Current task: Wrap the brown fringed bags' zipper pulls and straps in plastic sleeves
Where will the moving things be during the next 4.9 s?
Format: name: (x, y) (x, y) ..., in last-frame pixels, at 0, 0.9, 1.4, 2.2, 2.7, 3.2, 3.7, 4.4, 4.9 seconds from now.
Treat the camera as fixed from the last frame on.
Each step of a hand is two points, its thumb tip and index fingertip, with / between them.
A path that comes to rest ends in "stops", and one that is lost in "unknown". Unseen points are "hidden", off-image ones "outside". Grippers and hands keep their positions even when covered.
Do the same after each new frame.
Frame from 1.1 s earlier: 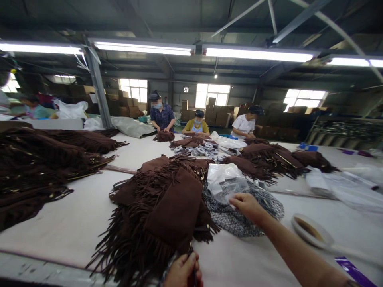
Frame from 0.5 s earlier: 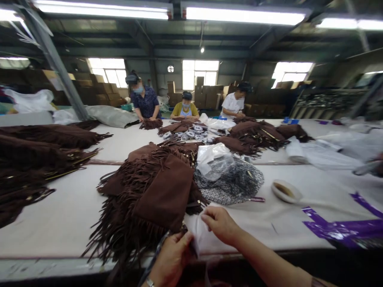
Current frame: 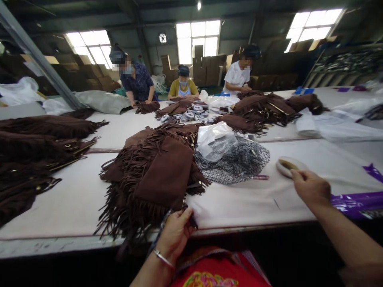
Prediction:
brown fringed bag: (159, 175) (169, 171) (171, 172) hidden hidden (159, 179) (156, 179) stops
clear plastic sleeve: (196, 211) (202, 209) (204, 209) hidden hidden (196, 215) (197, 212) (206, 228) (207, 241)
right hand: (294, 170)/(294, 174) (234, 260)/(234, 258) (260, 280)/outside (284, 169)/(290, 166) (280, 165)/(280, 164) unknown

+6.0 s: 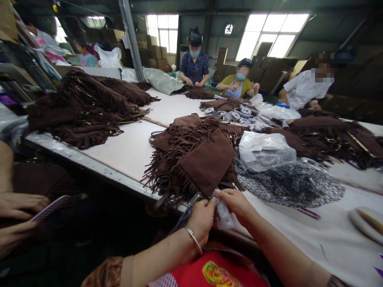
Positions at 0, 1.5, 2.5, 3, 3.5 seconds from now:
brown fringed bag: (202, 162) (206, 167) (208, 173) stops
clear plastic sleeve: (223, 214) (219, 208) (222, 232) (222, 233) (219, 217)
left hand: (219, 197)/(220, 206) (218, 212)/(220, 219) (226, 216)/(224, 231) unknown
right hand: (215, 192)/(217, 201) (227, 209)/(221, 210) (225, 209)/(226, 217) (221, 211)/(224, 218) (224, 205)/(224, 207)

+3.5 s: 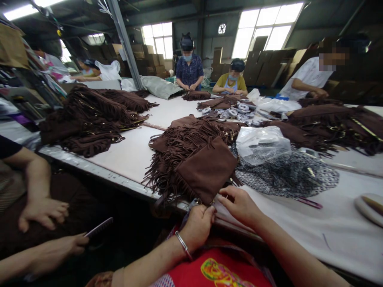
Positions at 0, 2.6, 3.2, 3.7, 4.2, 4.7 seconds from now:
clear plastic sleeve: (214, 211) hidden hidden (214, 198) (214, 205) (214, 209)
right hand: (218, 199)/(219, 201) (331, 184)/(322, 185) unknown

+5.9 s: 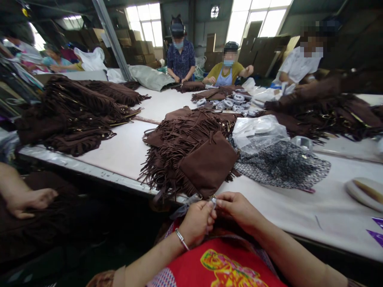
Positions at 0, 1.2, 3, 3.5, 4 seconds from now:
brown fringed bag: (203, 165) (203, 173) hidden (244, 48) (227, 78)
clear plastic sleeve: (213, 204) (224, 207) hidden hidden hidden
left hand: (214, 200)/(215, 211) (224, 205)/(229, 217) unknown
right hand: (215, 203)/(214, 206) (228, 200)/(218, 208) unknown

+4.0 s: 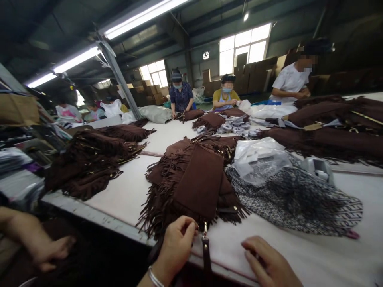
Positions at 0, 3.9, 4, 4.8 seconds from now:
clear plastic sleeve: hidden hidden (282, 199) outside
right hand: (238, 254)/(234, 254) (282, 187)/(279, 190) (289, 210)/(287, 216) outside

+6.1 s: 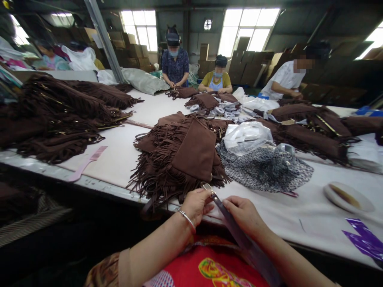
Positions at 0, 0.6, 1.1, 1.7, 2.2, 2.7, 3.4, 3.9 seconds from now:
clear plastic sleeve: (242, 239) (231, 227) (224, 220) (216, 221) (210, 217) (207, 214) (196, 215) (201, 224)
left hand: (215, 191)/(211, 193) (203, 182)/(205, 190) (207, 184)/(209, 190) (200, 189)/(203, 191) (198, 186)/(203, 190) (204, 193)/(209, 198) (201, 200)/(201, 213) (210, 206)/(210, 212)
right hand: (223, 201)/(224, 212) (213, 192)/(213, 200) (209, 187)/(209, 193) (203, 188)/(204, 188) (207, 186)/(206, 184) (204, 180)/(206, 182) (215, 183)/(218, 184) (203, 185)/(205, 190)

